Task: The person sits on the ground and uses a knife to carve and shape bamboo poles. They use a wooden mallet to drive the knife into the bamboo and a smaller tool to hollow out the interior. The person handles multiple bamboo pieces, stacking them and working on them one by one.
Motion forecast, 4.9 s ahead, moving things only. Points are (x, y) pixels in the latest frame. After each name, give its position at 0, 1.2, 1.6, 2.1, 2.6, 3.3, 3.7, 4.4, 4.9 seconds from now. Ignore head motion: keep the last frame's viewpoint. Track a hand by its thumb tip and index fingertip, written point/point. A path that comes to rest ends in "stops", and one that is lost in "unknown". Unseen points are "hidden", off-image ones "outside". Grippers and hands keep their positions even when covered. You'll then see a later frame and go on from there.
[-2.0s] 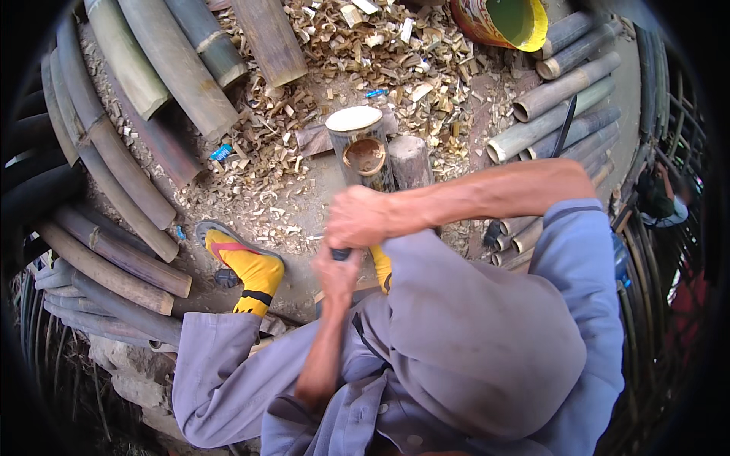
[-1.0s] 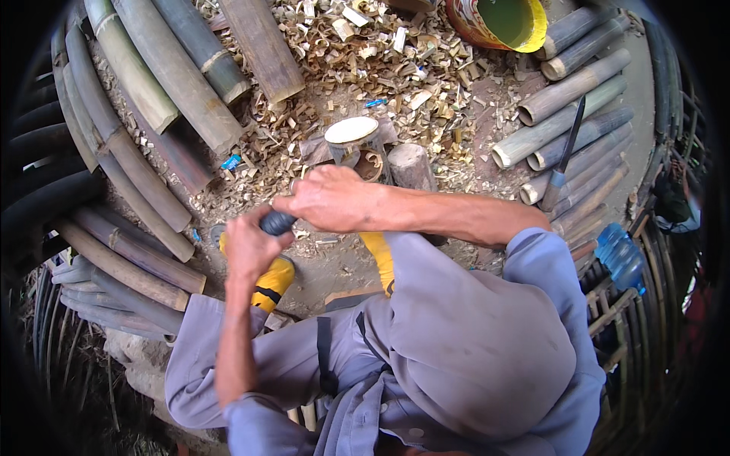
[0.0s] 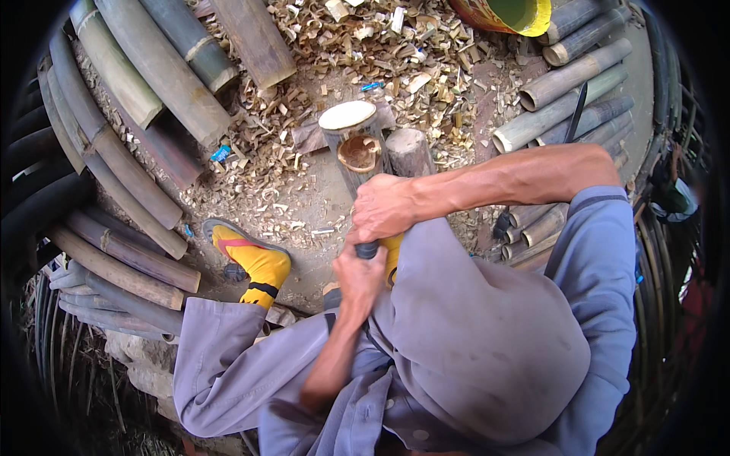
curved knife with black wrapped handle: (366, 246) (379, 161) (422, 187) (389, 157) (429, 146) (394, 202) (408, 140) (446, 106) (474, 263)
long brown bamboo pole: (253, 36) (253, 36) (253, 36) (253, 36) (253, 36) (253, 36) (253, 36) (253, 36) outside
left hand: (378, 247)/(366, 241) (388, 242)/(357, 197) (408, 158)/(408, 167) (369, 142)/(386, 127) (410, 145)/(425, 138) (389, 175)/(392, 189) (393, 125)/(410, 112) (286, 91)/(257, 93) (306, 121)/(325, 124)
right hand: (370, 230)/(364, 228) (379, 213)/(383, 150) (424, 208)/(427, 175) (432, 135)/(417, 122) (465, 129)/(441, 122) (399, 222)/(404, 200) (433, 115)/(418, 104) (454, 134)/(464, 113) (401, 108)/(383, 85)

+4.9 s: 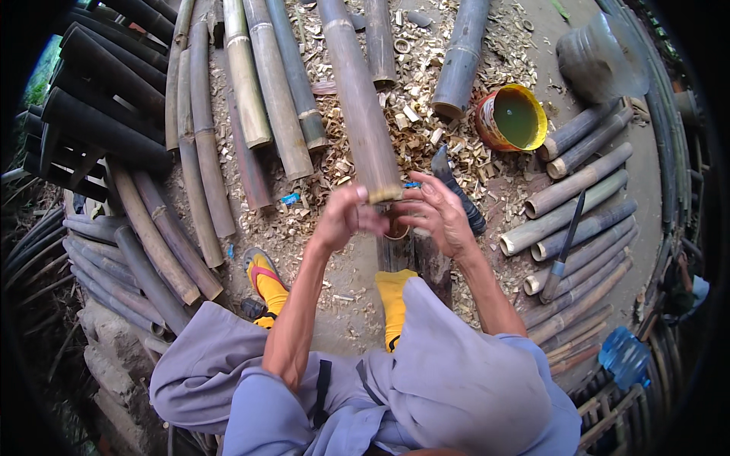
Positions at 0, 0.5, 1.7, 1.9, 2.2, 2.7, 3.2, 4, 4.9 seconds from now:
curved knife with black wrapped handle: (454, 188) (454, 188) (454, 188) (454, 188) (454, 188) (454, 188) (448, 183) (529, 145) (480, 258)
long brown bamboo pole: (355, 91) (346, 165) (576, 301) (551, 286) (564, 284) (471, 239) (341, 242) (323, 239) (351, 117)
left hand: (363, 184)/(372, 197) (329, 150)/(360, 149) (468, 336)/(470, 244) (474, 340)/(484, 236) (475, 342)/(484, 231) (462, 309)/(446, 216) (421, 256)/(381, 191) (412, 256)/(388, 197) (324, 86)/(292, 62)
right hand: (424, 189)/(417, 178) (415, 308)/(404, 262) (622, 360)/(665, 329) unknown

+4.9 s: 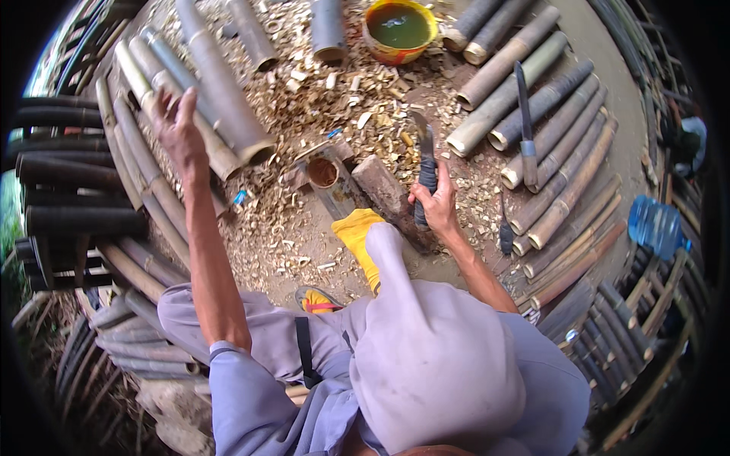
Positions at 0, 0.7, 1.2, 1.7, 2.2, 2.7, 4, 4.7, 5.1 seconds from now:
curved knife with black wrapped handle: (427, 169) (370, 172) (378, 193) (367, 191) (380, 188) (357, 217) (314, 276) (276, 206) (309, 263)
left hand: (200, 93)/(176, 90) (357, 165)/(374, 154) (359, 180)/(377, 181) (353, 176)/(368, 177) (358, 178)/(375, 176) (341, 194)/(353, 206) (311, 269)/(304, 258) (252, 213)/(253, 200) (301, 260)/(299, 249)
right hand: (414, 183)/(420, 163) (395, 160)/(362, 163) (402, 195)/(361, 178) (383, 196)/(356, 178) (395, 182)/(360, 175) (354, 228)/(342, 200) (314, 243)/(305, 241) (285, 211)/(268, 189) (315, 233)/(302, 228)

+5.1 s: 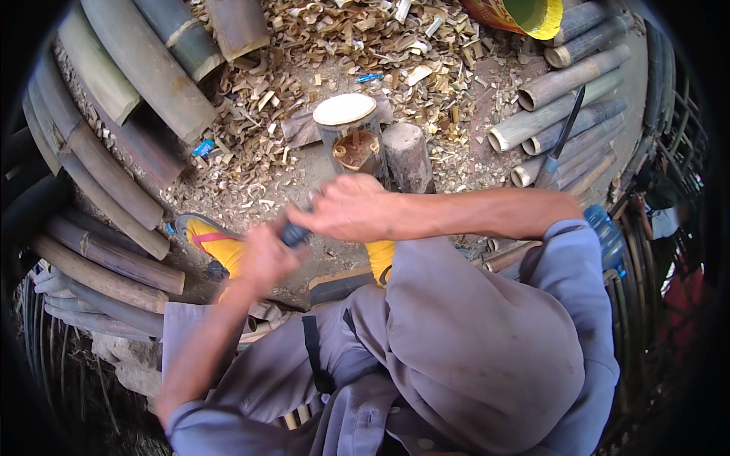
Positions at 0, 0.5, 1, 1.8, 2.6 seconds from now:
curved knife with black wrapped handle: (295, 231) (354, 248) (432, 136) (407, 187) (415, 64)
long brown bamboo pole: (237, 25) (237, 25) (237, 25) (237, 25) outside
left hand: (299, 245)/(291, 224) (364, 252)/(355, 248) (440, 248)/(420, 171) (391, 164)/(406, 173) (281, 45)/(226, 46)
right hand: (323, 218)/(305, 208) (358, 227)/(353, 222) (441, 195)/(431, 130) (416, 207)/(395, 181) (405, 97)/(426, 50)

